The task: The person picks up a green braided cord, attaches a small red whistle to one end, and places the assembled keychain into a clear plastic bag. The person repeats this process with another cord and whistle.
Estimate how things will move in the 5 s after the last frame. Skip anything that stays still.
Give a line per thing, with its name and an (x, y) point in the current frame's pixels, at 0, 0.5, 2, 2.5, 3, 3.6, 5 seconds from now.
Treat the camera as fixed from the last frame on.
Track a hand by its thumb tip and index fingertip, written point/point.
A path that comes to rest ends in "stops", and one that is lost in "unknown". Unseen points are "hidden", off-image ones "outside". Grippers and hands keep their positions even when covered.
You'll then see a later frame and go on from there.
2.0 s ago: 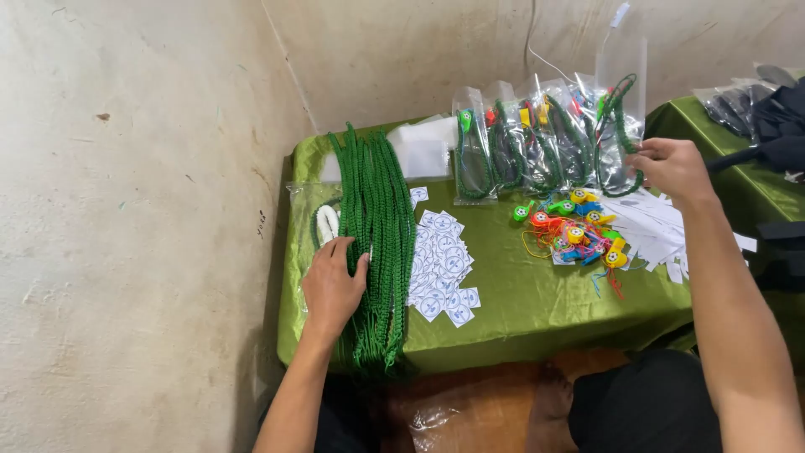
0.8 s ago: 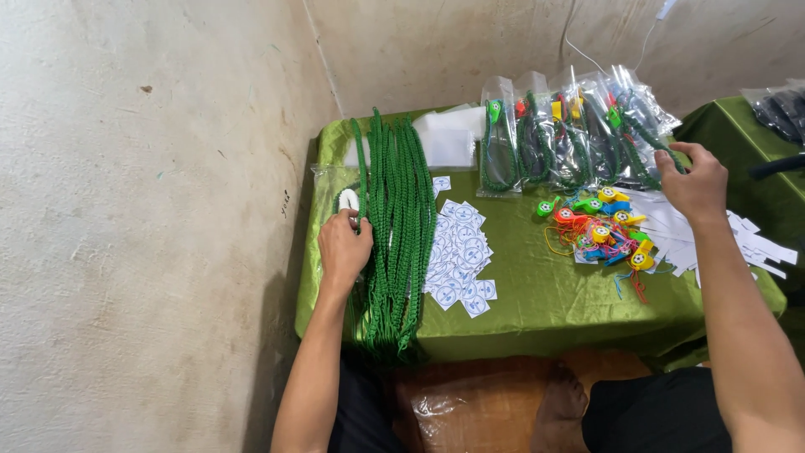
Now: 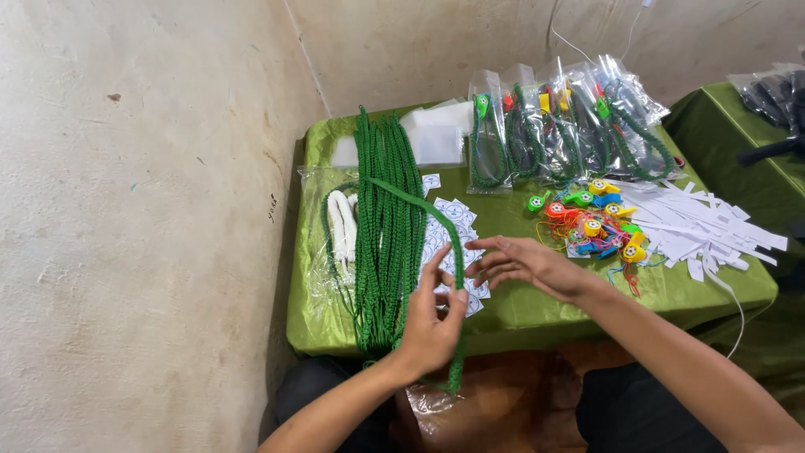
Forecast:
green braided cord: (459, 277) (505, 299) (521, 291) (509, 284) (505, 283) (502, 279) (491, 266)
left hand: (463, 289)/(447, 245) (517, 367)/(504, 331) (390, 259)/(423, 295) (347, 251)/(380, 291) (329, 249)/(361, 287) (328, 251)/(358, 288) (297, 242)/(330, 276)
right hand: (498, 239)/(470, 245) (478, 249)/(459, 246) (503, 297)/(475, 283) (509, 290)/(481, 276) (515, 299)/(493, 276) (523, 291)/(506, 271) (551, 285)/(530, 261)

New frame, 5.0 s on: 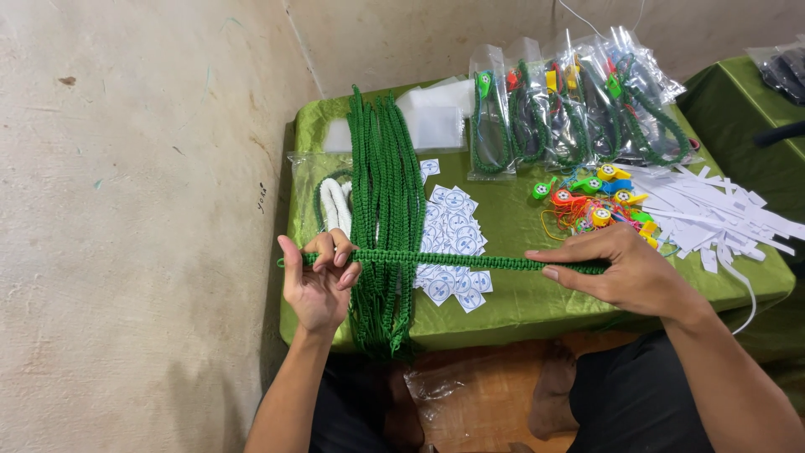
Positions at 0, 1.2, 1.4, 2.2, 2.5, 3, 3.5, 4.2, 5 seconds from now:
green braided cord: (488, 262) (490, 255) (505, 234) (506, 241) (511, 230) (515, 231) (509, 233) (510, 234) (498, 273)
left hand: (278, 238)/(316, 274) (280, 240)/(314, 272) (327, 237)/(343, 241) (330, 238)/(367, 254) (319, 231)/(361, 246) (317, 237)/(361, 258) (369, 255)/(371, 225) (359, 256)/(375, 236) (352, 240)/(365, 234)
right hand: (552, 280)/(531, 256) (545, 279)/(532, 248) (558, 253)/(551, 227) (596, 248)/(579, 223) (591, 242)/(577, 216) (577, 242)/(566, 218) (552, 249)/(541, 221) (558, 245)/(546, 219) (530, 276)/(514, 297)

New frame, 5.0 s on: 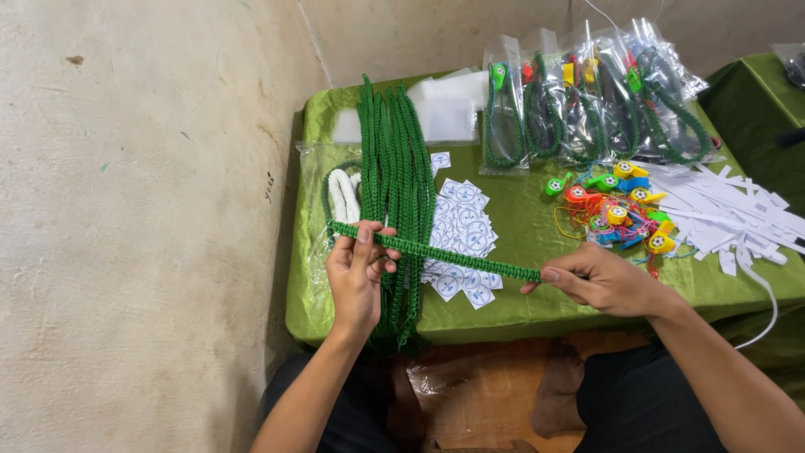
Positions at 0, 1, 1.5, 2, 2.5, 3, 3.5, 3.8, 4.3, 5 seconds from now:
green braided cord: (513, 271) (515, 258) (515, 256) (514, 256) (506, 268) (498, 265) (495, 276) (490, 279) (493, 276) (484, 277)
left hand: (365, 233)/(378, 227) (402, 248)/(423, 240) (401, 248)/(422, 240) (395, 244)/(418, 239) (445, 274)/(443, 251) (428, 256)/(439, 244) (464, 279)/(465, 262) (470, 281)/(467, 263) (465, 276)/(465, 263) (477, 285)/(470, 267)
right hand: (545, 275)/(528, 296) (566, 267)/(542, 255) (573, 265)/(547, 254) (568, 265)/(541, 254) (542, 281)/(520, 267) (539, 272)/(516, 265) (527, 281)/(503, 270) (519, 286)/(495, 275) (514, 280)/(495, 272) (497, 286)/(481, 273)

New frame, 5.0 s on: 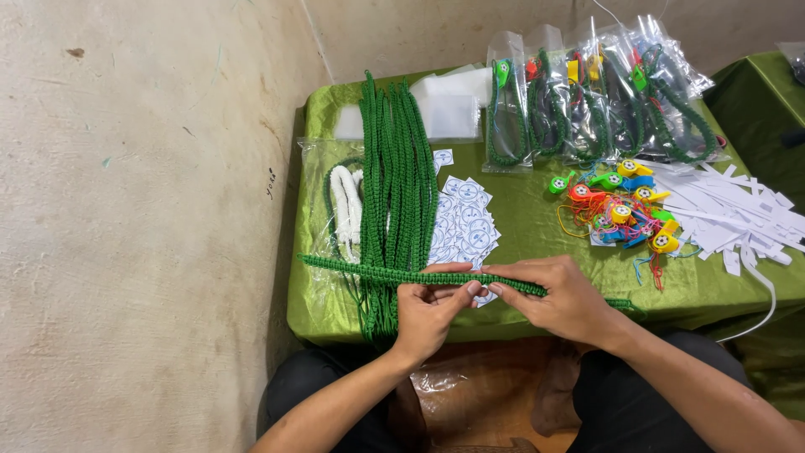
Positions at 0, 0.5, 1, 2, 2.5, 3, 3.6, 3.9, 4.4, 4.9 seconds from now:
green braided cord: (487, 278) (471, 269) (469, 271) (485, 283) (470, 281) (462, 281) (454, 271) (460, 271) (464, 270) (453, 267)
left hand: (479, 286)/(473, 267) (458, 271)/(453, 259) (460, 271)/(454, 261) (475, 279)/(476, 272) (468, 276)/(476, 271) (472, 280)/(477, 271) (454, 265)/(468, 262) (452, 264)/(464, 262) (450, 262)/(466, 265) (435, 255)/(451, 259)
right hand: (500, 286)/(483, 274) (512, 282)/(490, 269) (520, 277)/(496, 269) (506, 291)/(485, 277) (505, 296)/(484, 279) (509, 293)/(481, 280) (512, 279)/(489, 265) (508, 282)/(487, 267) (523, 277)/(501, 263) (529, 281)/(504, 268)

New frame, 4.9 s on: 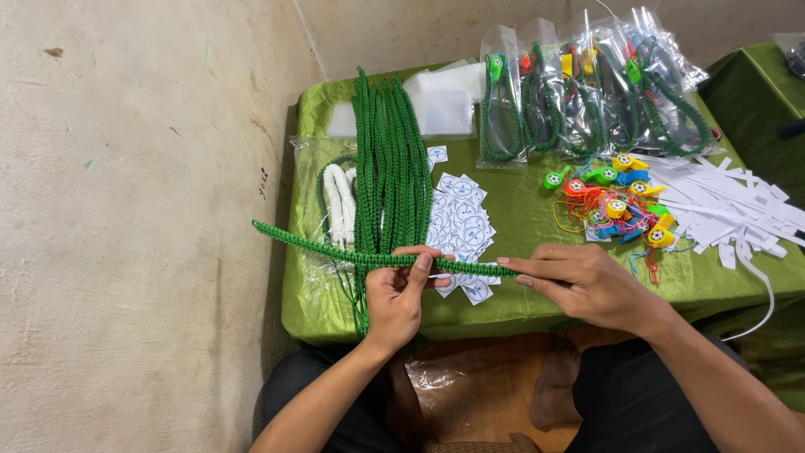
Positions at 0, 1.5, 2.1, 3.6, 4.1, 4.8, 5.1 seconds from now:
green braided cord: (447, 264) (411, 246) (402, 241) (380, 282) (428, 288) (428, 292) (432, 301)
red whistle: (576, 187) (576, 187) (576, 187) (576, 187) (582, 189) (547, 185) (494, 268)
thin red string: hidden hidden hidden hidden hidden (523, 202) (468, 283)
left hand: (428, 253)/(445, 256) (385, 239)/(396, 233) (382, 238)/(390, 229) (375, 242)/(399, 255) (432, 270)/(440, 303) (440, 269)/(439, 309) (479, 299)/(437, 301)
right hand: (523, 278)/(498, 265) (542, 279)/(517, 256) (562, 279)/(541, 246) (578, 306)/(564, 300) (583, 192)/(588, 184) (545, 191)/(542, 179) (497, 276)/(490, 274)

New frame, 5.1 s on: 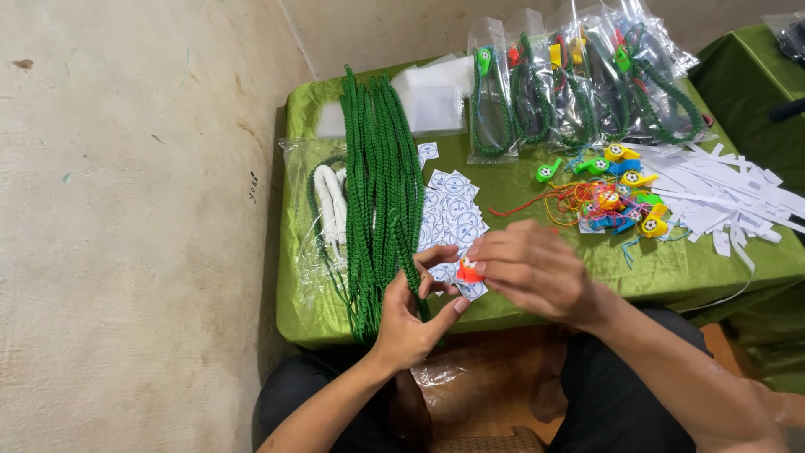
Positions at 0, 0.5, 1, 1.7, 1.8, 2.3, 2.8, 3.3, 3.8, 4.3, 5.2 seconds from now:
green braided cord: (420, 302) (417, 303) (418, 302) (413, 299) (413, 299) (413, 298) (409, 298) (411, 299) (414, 301) (412, 302) (441, 305)
red whistle: (470, 269) (504, 229) (582, 160) (525, 220) (514, 225) (513, 218) stops
thin red string: (453, 283) (468, 263) (500, 230) (485, 259) (485, 262) (441, 279) (448, 281) (466, 280) (467, 286) (465, 288) (475, 259)
left hand: (466, 298)/(425, 302) (453, 299)/(421, 311) (453, 296)/(426, 304) (442, 278)/(421, 303) (441, 277)/(420, 303) (442, 279)/(421, 303) (446, 280)/(419, 303) (452, 279)/(422, 301) (456, 284)/(424, 306) (453, 285)/(420, 306) (454, 299)/(459, 318)
right hand: (482, 275)/(474, 273) (507, 244)/(523, 229) (574, 173)/(604, 149) (527, 229)/(516, 209) (519, 232)/(507, 220) (453, 297)/(443, 272) (454, 283)/(453, 282) (463, 283)/(455, 276) (474, 292)/(463, 285) (477, 290)/(464, 279) (490, 267)/(483, 254)

